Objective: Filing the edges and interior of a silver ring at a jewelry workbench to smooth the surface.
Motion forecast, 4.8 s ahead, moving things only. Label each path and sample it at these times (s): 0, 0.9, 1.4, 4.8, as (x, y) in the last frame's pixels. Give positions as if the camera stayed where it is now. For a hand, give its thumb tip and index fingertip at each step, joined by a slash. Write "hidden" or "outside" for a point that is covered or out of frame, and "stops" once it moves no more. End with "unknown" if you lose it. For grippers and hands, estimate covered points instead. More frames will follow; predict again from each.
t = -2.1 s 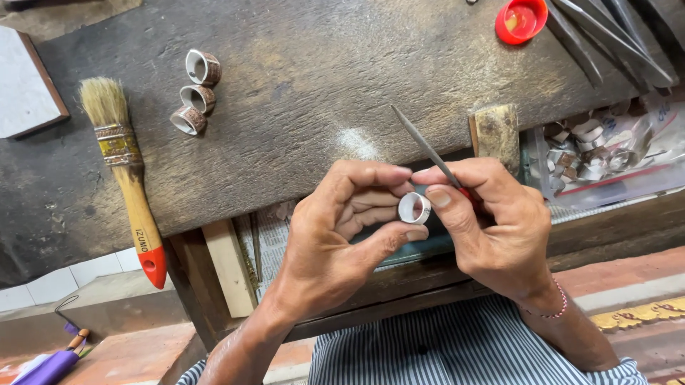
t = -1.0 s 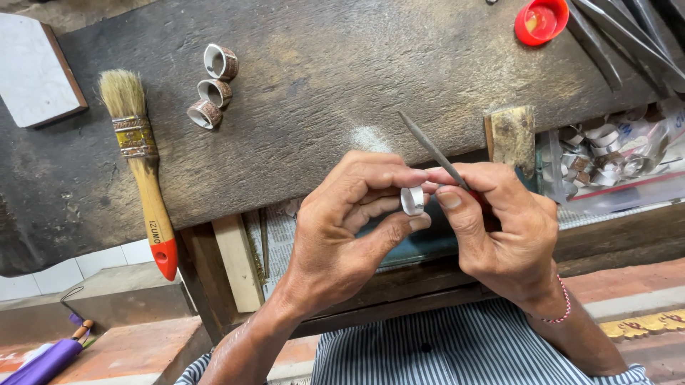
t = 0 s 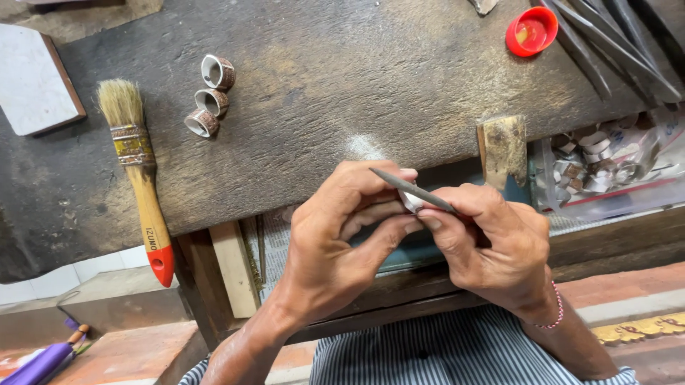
plain silver ring: (411, 201) (372, 187) (372, 185) hidden
metal hand file with red handle: (421, 194) (413, 156) (382, 149) (395, 184)
left hand: (412, 223)/(404, 186) (379, 216)/(364, 169) (378, 212)/(364, 169) unknown
right hand: (431, 213)/(435, 197) (430, 198)/(435, 158) (421, 196)/(404, 158) (426, 205)/(420, 190)

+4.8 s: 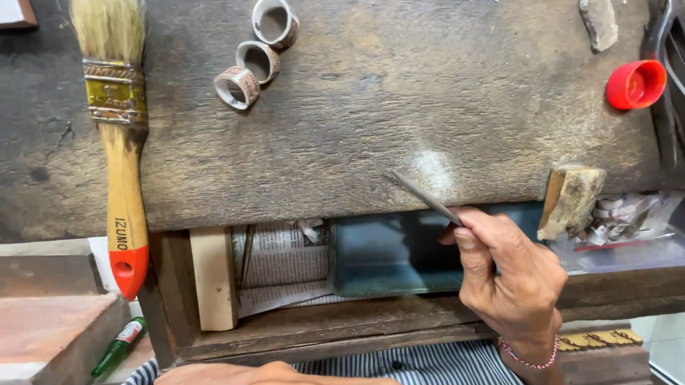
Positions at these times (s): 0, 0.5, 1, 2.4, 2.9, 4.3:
plain silver ring: hidden hidden hidden (468, 224) (448, 203) (453, 199)
metal hand file with red handle: (433, 203) (432, 207) (437, 205) (465, 189) (466, 185) (463, 192)
right hand: (467, 235)/(462, 216) (461, 236)/(457, 219) (475, 242)/(467, 217) (489, 249)/(504, 211) (488, 246)/(494, 215) (492, 253)/(494, 211)

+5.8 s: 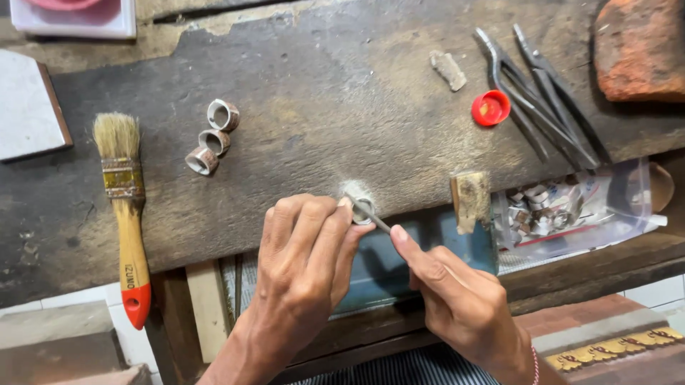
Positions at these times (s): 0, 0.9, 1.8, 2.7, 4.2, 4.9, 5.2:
metal hand file with red handle: (377, 220) (382, 218) (379, 215) (377, 211) (371, 200) (379, 199) (365, 181)
left hand: (366, 223)/(351, 214) (359, 218)/(344, 218) (362, 216)/(349, 214) (360, 216)/(350, 215) (374, 214)/(359, 202) stops
right hand: (414, 269)/(401, 235) (424, 263)/(405, 234) (418, 262)/(402, 232) (414, 257)/(398, 225) (414, 246)/(395, 217) (422, 247)/(407, 217) (415, 229)/(393, 198)

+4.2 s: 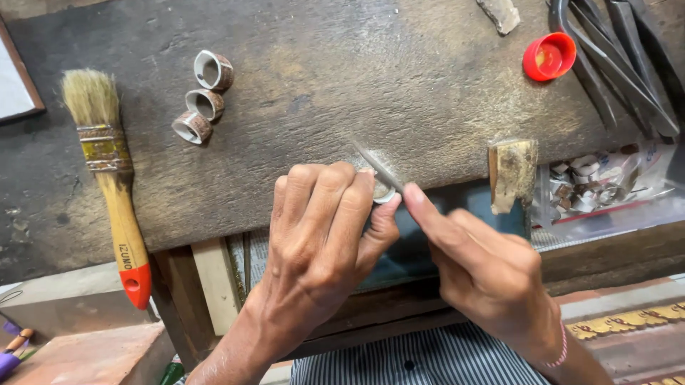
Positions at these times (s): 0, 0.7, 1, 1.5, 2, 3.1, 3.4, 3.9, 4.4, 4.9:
plain silver ring: (382, 189) (382, 186) (382, 185) (381, 188) (383, 185) (382, 186) (382, 187) (389, 203) (434, 228) (436, 220)
metal hand file with red handle: (386, 175) (396, 174) (379, 153) (384, 160) (394, 173) (378, 165) (398, 182) (407, 161) (456, 198) (440, 198)
left hand: (389, 196)/(372, 180) (389, 194)/(370, 182) (390, 192)/(369, 181) (389, 193)/(368, 183) (391, 190)/(368, 181) (389, 196)/(368, 183) (388, 195)/(368, 182) (397, 215)/(378, 197) (436, 257)/(432, 212) (431, 250)/(434, 201)
right hand: (435, 230)/(415, 197) (444, 231)/(428, 197) (438, 212)/(413, 175) (441, 220)/(420, 181) (450, 229)/(428, 190) (432, 217)/(408, 183) (448, 233)/(427, 196) (442, 218)/(436, 176) (457, 235)/(457, 222) (453, 234)/(451, 223)

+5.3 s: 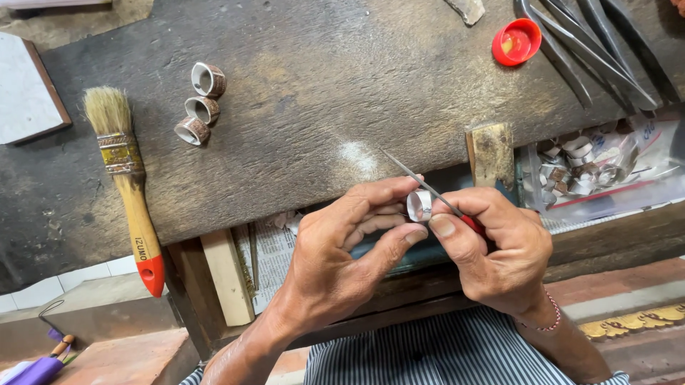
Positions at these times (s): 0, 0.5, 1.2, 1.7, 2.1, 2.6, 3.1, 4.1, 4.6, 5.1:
plain silver ring: (420, 205) (407, 203) (392, 199) (390, 198) (386, 196) (363, 175) (361, 173) stops
metal hand file with red handle: (426, 186) (428, 179) (386, 154) (390, 154) (386, 154) (388, 152) (390, 178) (388, 179) (394, 173) (390, 185)
left hand: (416, 238)/(412, 186) (407, 229)/(402, 183) (394, 227)/(384, 178) (394, 228)/(382, 179) (390, 216)/(378, 185) (375, 189)/(350, 160) (376, 183)/(349, 163) (375, 187)/(349, 180) (371, 186)/(347, 174) (369, 187)/(348, 178)
right hand: (442, 217)/(440, 210) (441, 209)/(433, 192) (425, 208)/(415, 168) (424, 209)/(418, 166) (424, 199)/(414, 164) (427, 201)/(417, 163) (434, 226)/(414, 188) (442, 225)/(414, 194) (442, 219)/(419, 186) (441, 227)/(416, 201)

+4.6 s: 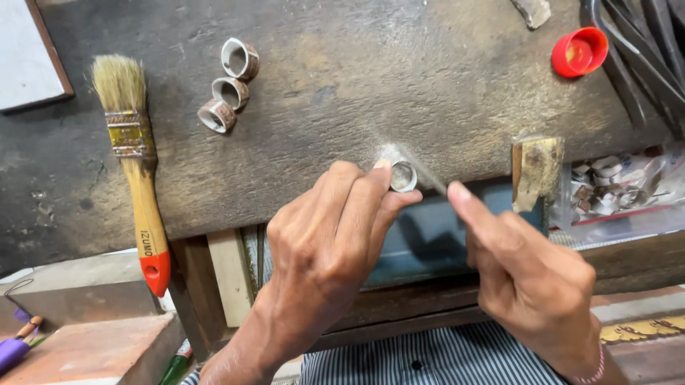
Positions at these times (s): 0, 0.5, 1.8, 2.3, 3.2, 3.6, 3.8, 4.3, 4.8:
metal hand file with red handle: (430, 179) (424, 191) (418, 191) (403, 166) (430, 181) (393, 160) (417, 195) (416, 194) (406, 180)
left hand: (416, 193)/(388, 178) (416, 195)/(389, 182) (407, 196)/(386, 185) (409, 190)/(387, 186) (401, 195)/(388, 176) (405, 196)/(388, 189) (407, 198)/(389, 185) (409, 196)/(388, 187) (409, 194)/(391, 192)
right hand: (479, 233)/(459, 196) (475, 241)/(454, 211) (469, 241)/(450, 210) (462, 213)/(434, 184) (471, 239)/(461, 201) (442, 220)/(429, 178) (462, 249)/(448, 216) (457, 250)/(445, 216) (451, 239)/(435, 200)

